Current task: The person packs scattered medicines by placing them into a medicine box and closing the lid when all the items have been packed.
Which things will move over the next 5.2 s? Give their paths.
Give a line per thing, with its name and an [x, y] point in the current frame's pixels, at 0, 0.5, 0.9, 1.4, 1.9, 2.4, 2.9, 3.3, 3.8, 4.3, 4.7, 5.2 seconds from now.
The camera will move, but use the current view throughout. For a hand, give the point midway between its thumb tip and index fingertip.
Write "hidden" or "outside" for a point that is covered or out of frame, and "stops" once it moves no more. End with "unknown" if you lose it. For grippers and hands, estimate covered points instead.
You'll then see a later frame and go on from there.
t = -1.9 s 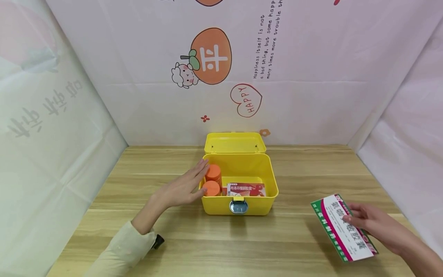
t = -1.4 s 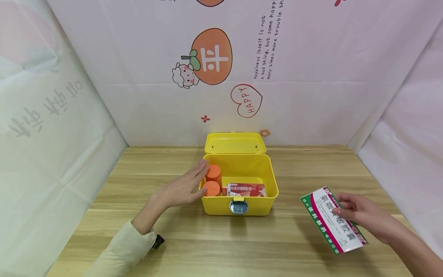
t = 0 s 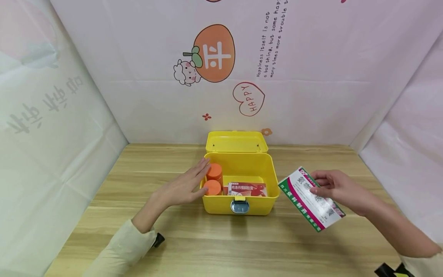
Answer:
white, green and magenta medicine carton: [311, 199] [302, 191] [292, 185] [279, 180] [263, 175] [253, 174] [251, 183] [249, 185] stops
right hand: [311, 188] [301, 180] [291, 174] [278, 169] [261, 164] [251, 165] [244, 178] [243, 183] [246, 184] [256, 166] [269, 147] [267, 144]

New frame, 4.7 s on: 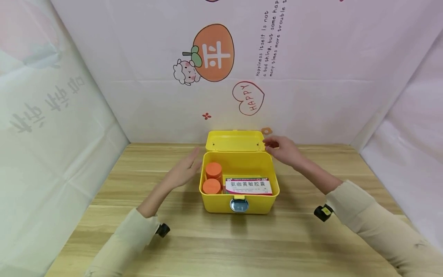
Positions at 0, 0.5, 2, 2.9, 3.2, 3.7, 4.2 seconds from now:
left hand: [206, 153] [211, 149] [217, 140] [209, 145] [210, 147] [209, 149] [208, 151]
right hand: [269, 146] [267, 143] [268, 133] [275, 138] [277, 141] [280, 148] [282, 155]

